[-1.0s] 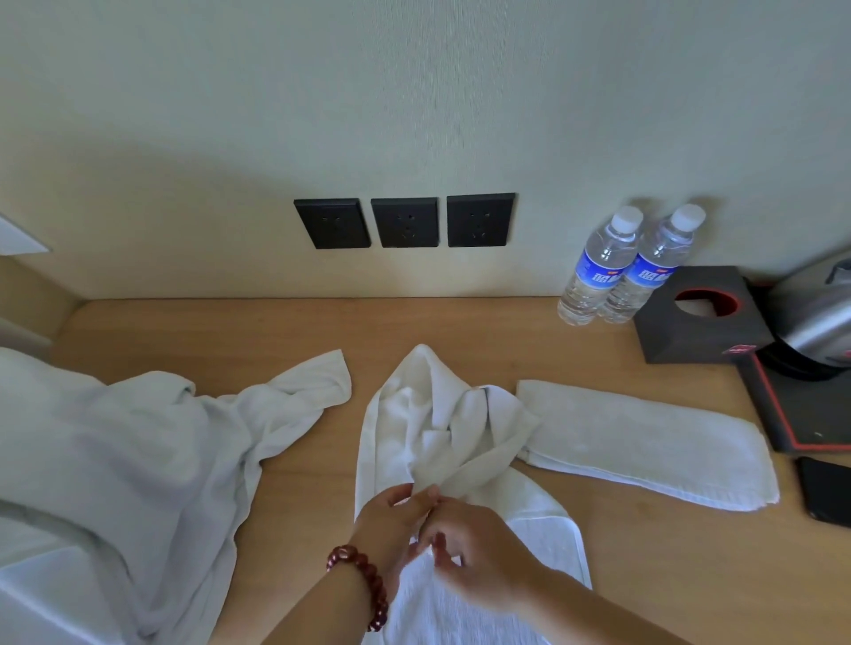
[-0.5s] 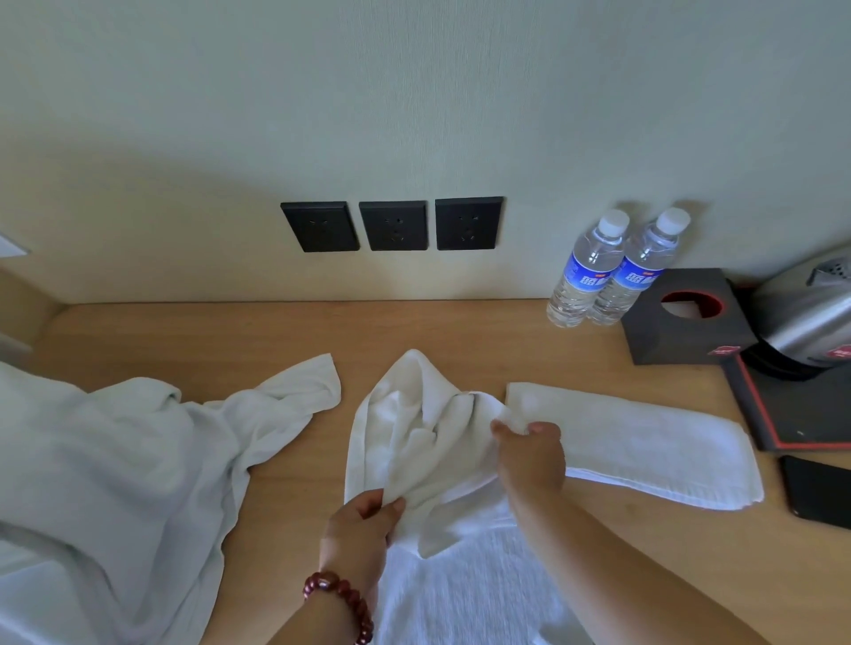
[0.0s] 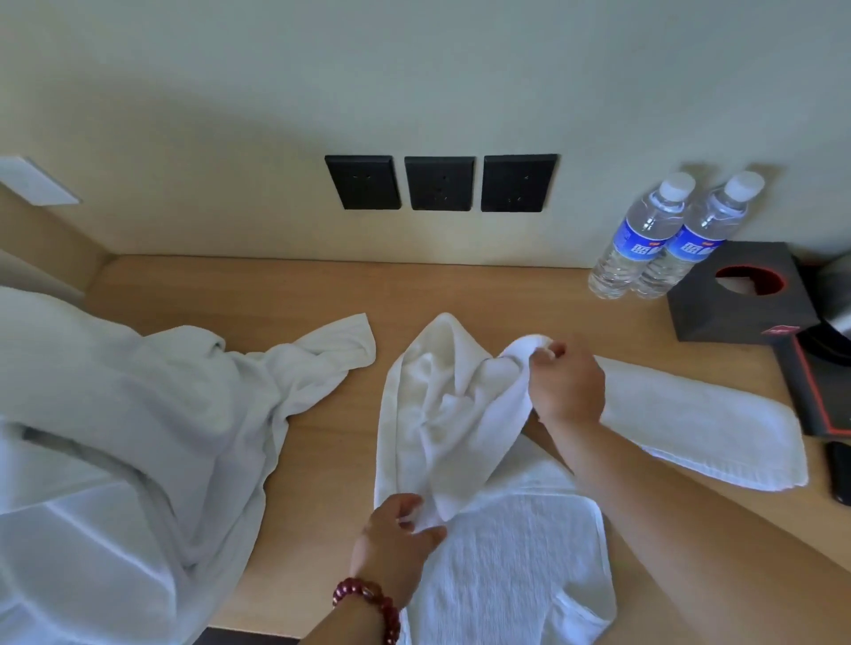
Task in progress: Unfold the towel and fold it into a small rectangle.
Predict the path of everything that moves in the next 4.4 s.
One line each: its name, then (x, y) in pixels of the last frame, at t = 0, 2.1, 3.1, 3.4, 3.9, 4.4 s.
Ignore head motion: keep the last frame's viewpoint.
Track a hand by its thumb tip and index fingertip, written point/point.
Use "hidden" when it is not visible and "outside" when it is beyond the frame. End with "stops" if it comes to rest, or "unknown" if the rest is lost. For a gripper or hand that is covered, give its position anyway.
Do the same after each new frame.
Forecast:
white hand towel: (479, 492) (463, 386) (453, 403) (468, 397) (451, 388) (455, 380)
left hand: (443, 528)/(422, 503) (369, 392)/(354, 410) (289, 397)/(301, 398) (362, 455)/(359, 434) (405, 488)/(385, 496) (411, 426)/(415, 431)
right hand: (548, 355)/(548, 357) (435, 380)/(425, 374) (557, 276)/(553, 269) (558, 230)/(550, 216) (449, 448)/(438, 444) (439, 419)/(418, 414)

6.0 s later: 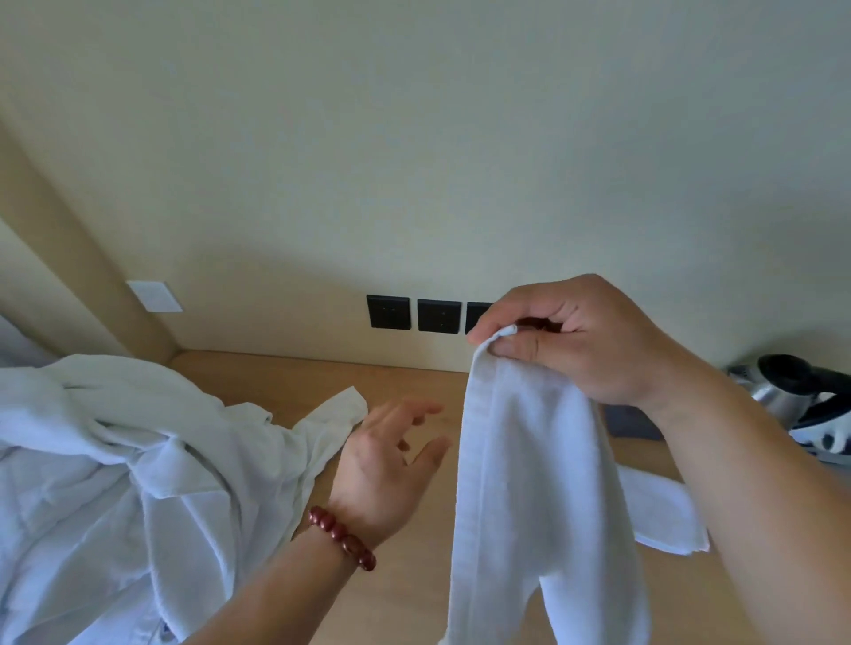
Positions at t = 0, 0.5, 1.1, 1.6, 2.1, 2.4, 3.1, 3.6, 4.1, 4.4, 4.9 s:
white hand towel: (545, 492) (494, 473) (540, 429) (531, 375) (550, 359) (538, 353) (587, 361) (598, 379) (482, 382) (494, 363) (452, 465)
left hand: (444, 442)/(444, 409) (442, 443)/(426, 473) (401, 491)/(386, 515) (479, 446)/(424, 367) (459, 396)/(396, 351) (446, 386)/(400, 350) (472, 386)/(454, 412) (446, 415)/(434, 427) (363, 350)/(375, 311) (365, 334)/(379, 319) (364, 368)/(366, 366)
right hand: (485, 341)/(469, 336) (474, 334)/(450, 327) (532, 229)/(515, 211) (535, 166)/(517, 136) (543, 115)/(527, 78) (550, 106)/(531, 59) (609, 115)/(594, 70) (649, 160)/(636, 136) (639, 259)/(630, 248) (637, 273)/(629, 258) (601, 380)/(587, 375)

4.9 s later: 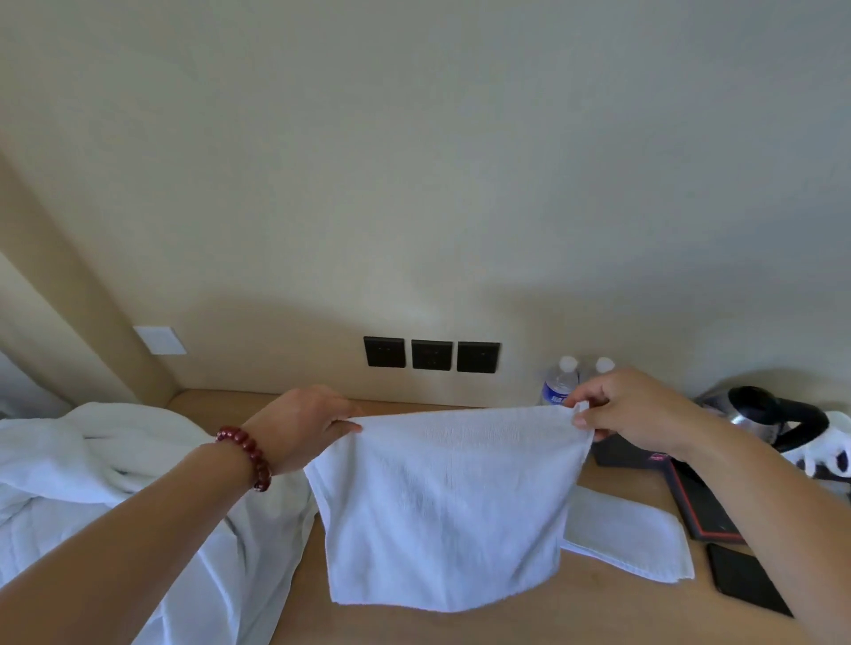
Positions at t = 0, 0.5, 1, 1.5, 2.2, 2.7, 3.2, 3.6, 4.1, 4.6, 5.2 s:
white hand towel: (445, 505) (437, 390) (428, 479) (436, 539) (438, 579) (447, 572) (444, 551) (444, 551) (439, 545) (441, 541) (447, 539)
narrow folded white towel: (618, 535) (618, 535) (618, 535) (618, 535) (618, 535) (618, 535) (606, 518) (615, 508) (604, 504) stops
left hand: (364, 417)/(365, 413) (341, 366)/(348, 361) (336, 556)/(355, 546) (348, 633)/(371, 616) outside (421, 573)/(408, 523) (415, 563)/(396, 525) (418, 523)/(393, 494) (411, 497)/(390, 465) (377, 485)/(361, 462) (377, 478)/(370, 482)
right hand: (577, 422)/(564, 418) (552, 355)/(534, 352) (534, 540)/(518, 530) outside outside (511, 524)/(519, 511) (552, 504)/(565, 476) (529, 479)/(537, 460) (451, 508)/(463, 484) (459, 493)/(468, 462) (401, 537)/(409, 508)

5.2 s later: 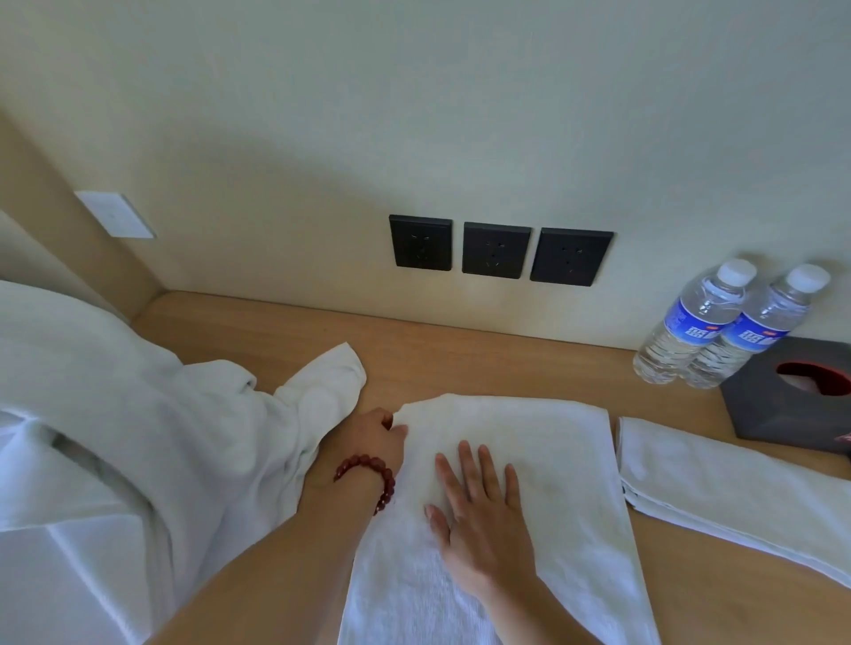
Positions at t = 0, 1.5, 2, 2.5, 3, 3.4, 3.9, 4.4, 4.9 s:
white hand towel: (499, 519) (502, 500) (489, 495) (476, 488) (491, 473) (499, 499) (500, 505) (493, 505) (487, 503)
left hand: (401, 423)/(392, 428) (377, 396)/(390, 415) (362, 376)/(366, 390) (355, 381)/(358, 381) (401, 355)/(396, 347) (448, 422)/(431, 376) (441, 421)/(421, 374) stops
right hand: (432, 510)/(445, 468) (428, 514)/(446, 465) (424, 524)/(443, 468) (504, 423)/(518, 388) (521, 399)/(539, 364) (490, 515)/(505, 468) (339, 604)/(357, 582) outside/(342, 610) (349, 629)/(324, 598)

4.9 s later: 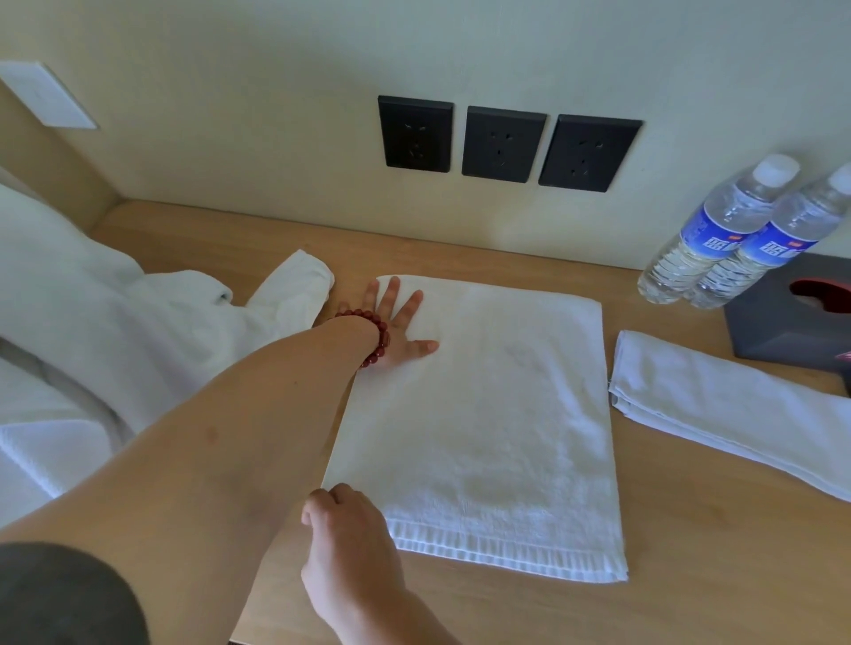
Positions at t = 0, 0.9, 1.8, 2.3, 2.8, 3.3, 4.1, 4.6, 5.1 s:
white hand towel: (481, 419) (485, 423) (482, 403) (478, 404) (478, 435) (478, 443) (474, 439) (473, 427) (470, 427)
left hand: (435, 346)/(413, 294) (425, 325)/(417, 285) (462, 419)/(442, 369) (430, 418)/(406, 375) (389, 495)/(374, 436) (348, 576)/(357, 502) (320, 512)/(336, 504) (311, 539)/(334, 507) (322, 528)/(324, 519)
right hand: (343, 533)/(317, 506) (509, 474)/(534, 426) (538, 321)/(565, 295) (542, 322)/(564, 292) (508, 521)/(524, 465) (606, 611)/(582, 578) (587, 606)/(599, 589) (578, 585)/(588, 576) (598, 591)/(587, 589)

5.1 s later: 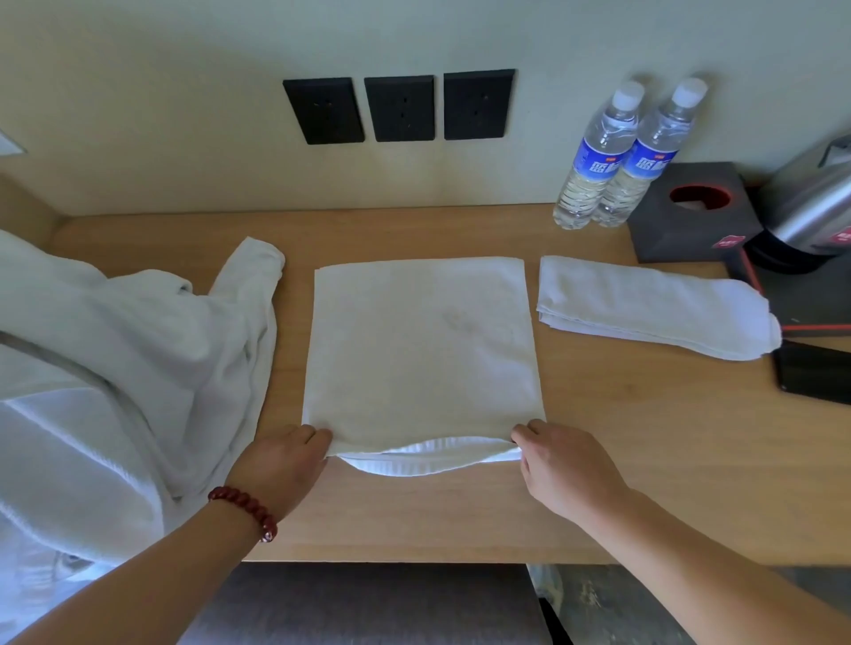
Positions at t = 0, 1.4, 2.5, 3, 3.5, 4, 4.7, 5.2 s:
left hand: (313, 464)/(313, 456) (363, 477)/(366, 466) (305, 415)/(299, 434) (298, 393)/(293, 410) (300, 392)/(297, 411) (299, 386)/(294, 394) (302, 384)/(294, 392) (304, 386)/(295, 401)
right hand: (539, 463)/(530, 463) (526, 440)/(538, 458) (522, 377)/(530, 384) (522, 373)/(531, 383) (530, 369)/(527, 369) (534, 361)/(531, 360) (524, 348)/(532, 359) (525, 347)/(535, 363)

